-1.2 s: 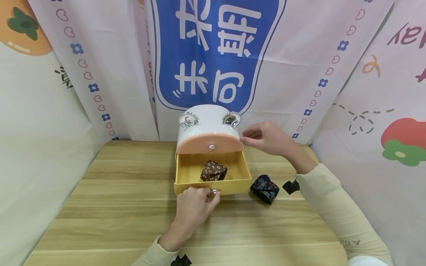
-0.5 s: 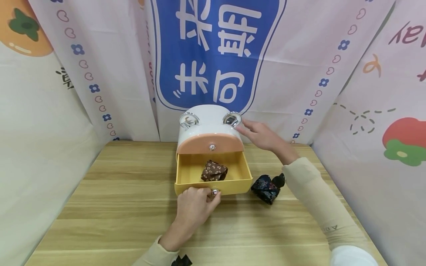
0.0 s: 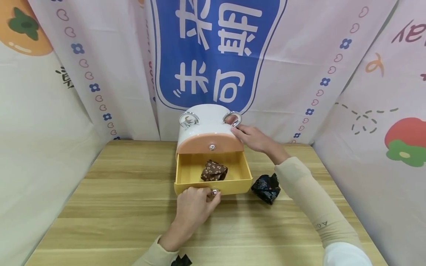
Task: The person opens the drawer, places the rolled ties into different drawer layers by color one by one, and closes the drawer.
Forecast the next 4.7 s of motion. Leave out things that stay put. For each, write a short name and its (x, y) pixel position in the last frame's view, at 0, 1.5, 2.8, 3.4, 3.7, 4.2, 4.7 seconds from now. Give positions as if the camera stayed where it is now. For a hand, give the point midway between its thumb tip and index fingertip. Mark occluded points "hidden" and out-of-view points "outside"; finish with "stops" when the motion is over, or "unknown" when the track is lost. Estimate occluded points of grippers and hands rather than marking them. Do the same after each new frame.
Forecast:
yellow drawer: (214, 185) (212, 168) (211, 159) stops
brown patterned rolled tie: (214, 171) (213, 158) hidden hidden hidden hidden hidden
left hand: (208, 199) (206, 179) (205, 167) (204, 173) (203, 179) stops

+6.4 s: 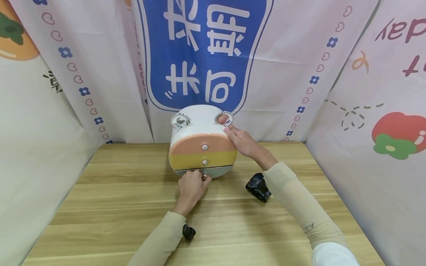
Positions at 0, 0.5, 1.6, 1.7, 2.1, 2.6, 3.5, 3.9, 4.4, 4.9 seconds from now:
green drawer: (204, 173) (205, 175) (205, 178) (205, 179) (206, 180) (206, 184) (207, 187) (207, 189) stops
left hand: (198, 180) (199, 182) (200, 187) (200, 188) (201, 191) (200, 195) (202, 200) (202, 203) stops

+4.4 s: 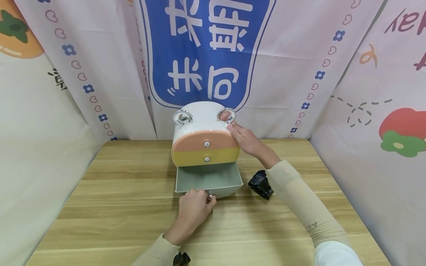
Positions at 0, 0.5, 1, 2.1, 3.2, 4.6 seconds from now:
dark floral rolled tie: (261, 185) (261, 185) (261, 185) (261, 185) (262, 183) (260, 172)
right hand: (223, 122) (223, 123) (231, 125) (261, 174) (259, 185) (258, 175)

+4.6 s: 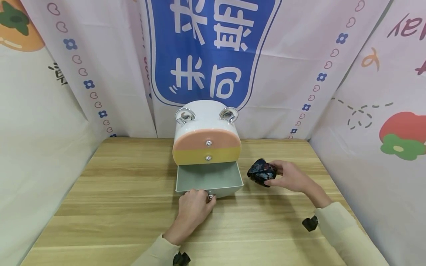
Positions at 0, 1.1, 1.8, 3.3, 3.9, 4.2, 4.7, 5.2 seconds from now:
dark floral rolled tie: (262, 172) (247, 165) (228, 170) (211, 177) stops
right hand: (259, 175) (245, 167) (226, 172) (208, 179) (211, 177) (219, 174) (235, 148) (228, 125)

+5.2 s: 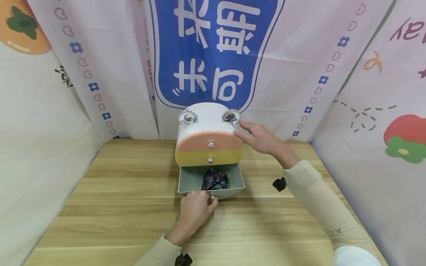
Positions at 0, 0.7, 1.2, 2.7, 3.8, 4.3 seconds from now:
green drawer: (211, 190) (211, 190) (211, 190) (210, 175) (211, 171) (211, 170)
dark floral rolled tie: (215, 180) (215, 180) (215, 180) (214, 168) hidden hidden
left hand: (207, 203) (206, 203) (206, 203) (205, 183) (205, 179) (205, 178)

